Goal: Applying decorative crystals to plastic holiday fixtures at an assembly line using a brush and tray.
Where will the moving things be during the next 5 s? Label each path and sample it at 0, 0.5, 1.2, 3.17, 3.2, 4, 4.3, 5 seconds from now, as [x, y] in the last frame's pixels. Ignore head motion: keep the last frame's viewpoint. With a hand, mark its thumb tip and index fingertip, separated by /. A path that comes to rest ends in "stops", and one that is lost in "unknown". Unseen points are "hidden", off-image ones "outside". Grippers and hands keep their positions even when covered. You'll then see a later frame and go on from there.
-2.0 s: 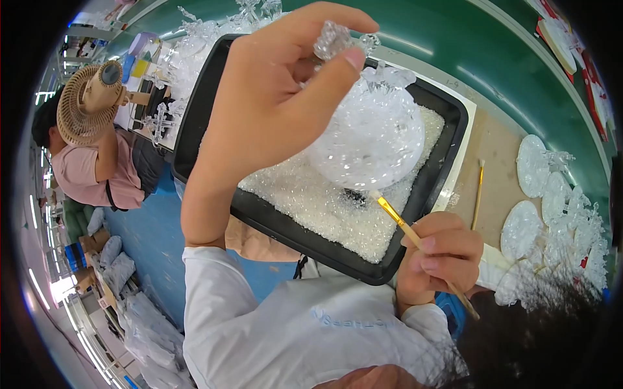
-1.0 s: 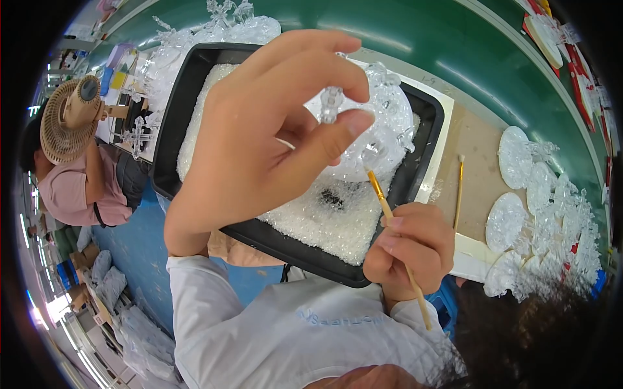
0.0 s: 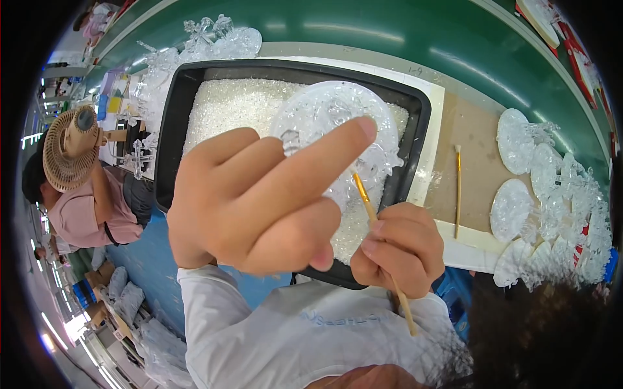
wooden paintbrush with gold ferrule: [384, 248] [383, 255] [381, 260] [385, 263] [384, 264] [380, 254] [379, 249] [434, 242]
clear plastic figurine on round base: [333, 141] [328, 140] [326, 141] [307, 162] [305, 163] [319, 163] [329, 166] [337, 171]
left hand: [350, 255]/[290, 198] [340, 283]/[283, 223] [340, 286]/[284, 227] [305, 158]/[250, 107] [300, 161]/[250, 109] [342, 141]/[261, 85] [344, 126]/[270, 95] [264, 183]/[268, 155]
right hand: [360, 238]/[372, 244] [352, 260]/[374, 259] [352, 256]/[374, 257] [357, 264]/[380, 256] [358, 270]/[382, 260] [357, 258]/[382, 252] [361, 264]/[384, 255] [437, 271]/[443, 262]

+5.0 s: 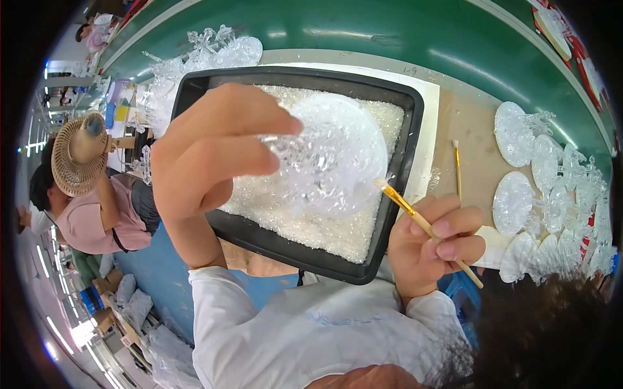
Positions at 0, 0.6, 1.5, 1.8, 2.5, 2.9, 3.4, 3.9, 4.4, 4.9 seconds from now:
wooden paintbrush with gold ferrule: [430, 231] [420, 248] [426, 243] [422, 241] [424, 228] [385, 221] [379, 225] [360, 229] [356, 238] [348, 240]
clear plastic figurine on round base: [323, 156] [346, 164] outside stops
clear plastic figurine on round base: hidden hidden [238, 53] [239, 45] [285, 137] [307, 154] [320, 179] [320, 173] [328, 170] [322, 170]
left hand: [264, 176]/[266, 150] [284, 227]/[265, 194] [260, 6]/[240, 1] [217, 38]/[211, 29] [253, 82]/[234, 62] [275, 109]/[247, 78] [281, 120]/[262, 96] [285, 124]/[268, 86] [298, 126]/[284, 100] [288, 130]/[264, 100]
right hand: [435, 260]/[441, 251] [407, 271]/[412, 267] [415, 266]/[420, 244] [412, 265]/[415, 241] [418, 248]/[437, 241] [376, 227]/[404, 229] [353, 226]/[379, 226] [347, 223]/[371, 224] [333, 223]/[339, 220] [325, 221]/[336, 224]

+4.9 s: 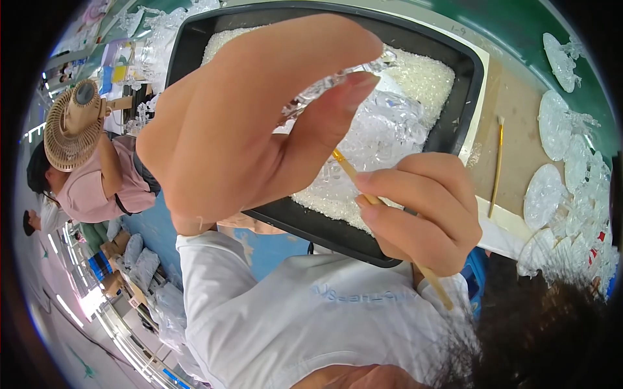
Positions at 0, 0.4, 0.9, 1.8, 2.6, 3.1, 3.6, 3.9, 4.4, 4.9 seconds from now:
wooden paintbrush with gold ferrule: [391, 224] [399, 225] [397, 223] [435, 211] [425, 200] [447, 218] [439, 225] [426, 211] [438, 226] [452, 250]
clear plastic figurine on round base: [370, 131] [372, 128] [371, 130] [364, 130] [363, 146] [365, 144] [367, 134] [366, 132] [362, 128] [293, 117]
left hand: [329, 72]/[301, 23] [337, 77]/[328, 28] [342, 74]/[340, 27] [340, 74]/[331, 30] [332, 80]/[312, 34] [321, 81]/[298, 43] [311, 79]/[295, 49] [316, 80]/[303, 47] [317, 75]/[310, 39] [296, 12]/outside
right hand: [362, 195]/[382, 205] [371, 209]/[382, 199] [370, 213]/[380, 197] [389, 210]/[410, 214] [397, 168]/[417, 177] [419, 198]/[453, 212] [410, 192]/[437, 207] [405, 189]/[420, 206] [403, 194]/[423, 209] [442, 259]/[469, 267]

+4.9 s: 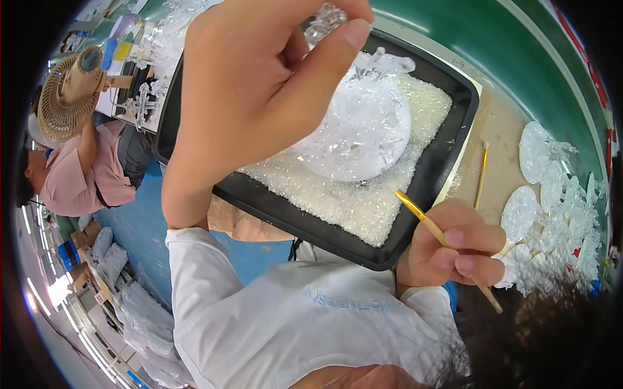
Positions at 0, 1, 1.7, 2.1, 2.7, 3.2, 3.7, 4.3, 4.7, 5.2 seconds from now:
wooden paintbrush with gold ferrule: [449, 248] [417, 222] [410, 220] [403, 216] [477, 245] [531, 243] hidden hidden hidden [409, 92]
clear plastic figurine on round base: [355, 112] [361, 119] [362, 120] [363, 120] [545, 170] [585, 124] [581, 144] stops
clear plastic figurine on round base: hidden hidden hidden hidden outside outside [453, 2] [431, 80] [365, 151] [370, 156]
left hand: [362, 27]/[377, 15] [348, 33]/[348, 27] [351, 40]/[356, 31] [358, 53]/[367, 39] [466, 11]/[460, 5] [550, 45]/[542, 41] outside outside [256, 108]/[261, 59] [306, 141]/[318, 81]
right hand: [441, 256]/[463, 263] [398, 204]/[417, 215] [395, 199]/[407, 209] [388, 194]/[397, 206] [454, 224]/[470, 232] [530, 241]/[537, 239] [538, 172]/[540, 149] [448, 29]/[452, 1] [388, 112]/[417, 97] [399, 108]/[392, 63]

